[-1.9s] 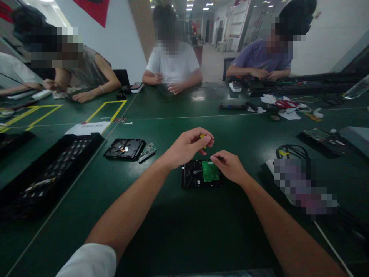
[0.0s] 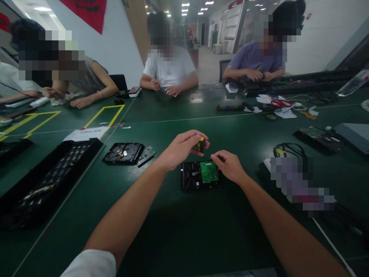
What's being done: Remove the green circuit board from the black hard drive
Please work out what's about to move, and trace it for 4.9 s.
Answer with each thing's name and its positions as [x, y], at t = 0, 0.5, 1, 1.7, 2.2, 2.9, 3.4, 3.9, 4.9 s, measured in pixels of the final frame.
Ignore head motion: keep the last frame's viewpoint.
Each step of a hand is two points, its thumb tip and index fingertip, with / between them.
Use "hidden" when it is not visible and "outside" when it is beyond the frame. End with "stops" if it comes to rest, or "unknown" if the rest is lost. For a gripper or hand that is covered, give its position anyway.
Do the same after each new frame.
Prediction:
left hand: [203, 135]/[209, 141] [207, 137]/[211, 137] [206, 138]/[208, 135] [207, 139]/[209, 137] [205, 136]/[210, 139] [203, 137]/[210, 139] [208, 141]/[212, 140] [204, 138]/[210, 142] [198, 133]/[204, 133]
right hand: [212, 157]/[212, 160] [212, 156]/[212, 161] [212, 156]/[212, 160] [213, 157]/[213, 161] [213, 157]/[213, 161] [212, 157]/[213, 161] [209, 160]/[208, 162] [206, 169]/[205, 161] [204, 170]/[205, 158]

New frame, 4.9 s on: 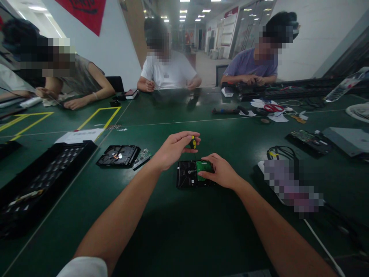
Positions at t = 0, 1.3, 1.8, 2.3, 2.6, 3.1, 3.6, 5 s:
left hand: [195, 136]/[201, 136] [203, 144]/[200, 142] [198, 138]/[201, 137] [200, 140]/[205, 141] [197, 137]/[202, 138] [203, 143]/[196, 141] [196, 137]/[202, 140] [203, 144]/[206, 139]
right hand: [200, 173]/[201, 160] [206, 164]/[204, 161] [207, 163]/[206, 160] stops

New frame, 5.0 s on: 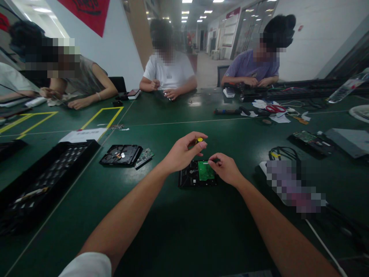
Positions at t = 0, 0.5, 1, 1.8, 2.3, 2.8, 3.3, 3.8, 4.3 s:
left hand: [206, 144]/[208, 139] [205, 142]/[200, 141] [200, 136]/[204, 138] [207, 144]/[203, 142] [204, 140]/[208, 139] [205, 142]/[202, 140] [205, 142]/[203, 140] [204, 142]/[208, 136] [204, 141]/[204, 140]
right hand: [209, 162]/[209, 162] [210, 161]/[209, 161] [202, 167]/[205, 160] [207, 171]/[206, 159] [210, 174]/[205, 160] [211, 173]/[205, 160] [210, 173]/[205, 160] [200, 177]/[203, 160] [203, 168]/[204, 160]

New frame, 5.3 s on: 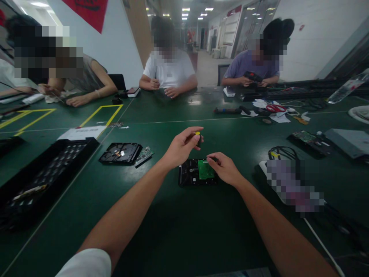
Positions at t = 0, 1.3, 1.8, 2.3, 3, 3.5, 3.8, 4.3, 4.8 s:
yellow and black screwdriver: [198, 139] [201, 142] [199, 142] [201, 143] [202, 144] [203, 146] [202, 145] [202, 143] [200, 143]
left hand: [201, 136]/[204, 130] [204, 141]/[210, 134] [205, 142]/[207, 136] [204, 141]/[209, 133] [205, 141]/[211, 138] [209, 149]/[206, 143] [209, 146]/[204, 141] [205, 143]/[208, 136] [205, 143]/[209, 135]

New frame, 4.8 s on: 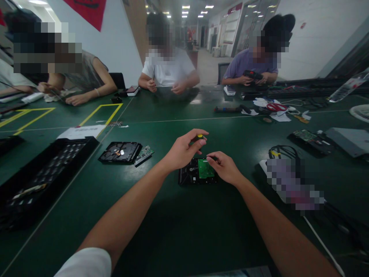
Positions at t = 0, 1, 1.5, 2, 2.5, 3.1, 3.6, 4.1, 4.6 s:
yellow and black screwdriver: [200, 142] [202, 142] [201, 144] [200, 139] [200, 140] [210, 146] [219, 143] [214, 145] [218, 152]
left hand: [205, 142]/[209, 134] [202, 137]/[211, 133] [208, 145]/[210, 139] [204, 140]/[205, 133] [205, 139]/[203, 135] [210, 147]/[213, 139] [165, 151]/[169, 148] [171, 155]/[173, 154] [174, 151]/[175, 152]
right hand: [208, 158]/[207, 158] [208, 158]/[207, 157] [208, 159]/[207, 158] [208, 158]/[207, 158] [219, 150]/[214, 148] [213, 154]/[213, 147] [222, 149]/[220, 140] [216, 149]/[216, 144] [216, 151]/[216, 148]

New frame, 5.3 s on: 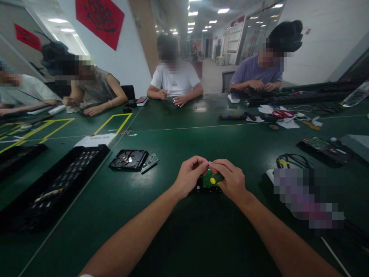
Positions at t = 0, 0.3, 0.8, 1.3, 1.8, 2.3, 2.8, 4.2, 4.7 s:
yellow and black screwdriver: [216, 178] [221, 173] [226, 162] [221, 168] [221, 166] [224, 164] [224, 164] [219, 164] [220, 166]
left hand: [209, 163]/[208, 165] [202, 164]/[206, 163] [208, 184]/[205, 167] [208, 183]/[205, 169] [208, 183]/[205, 169] [207, 179]/[203, 163] [215, 192]/[212, 172] stops
right hand: [213, 169]/[207, 165] [218, 163]/[214, 159] [226, 163]/[223, 159] [219, 168]/[215, 167] [220, 168]/[215, 165] [222, 166]/[219, 164] [223, 167]/[221, 165] [217, 167]/[217, 166] [217, 168]/[216, 168]

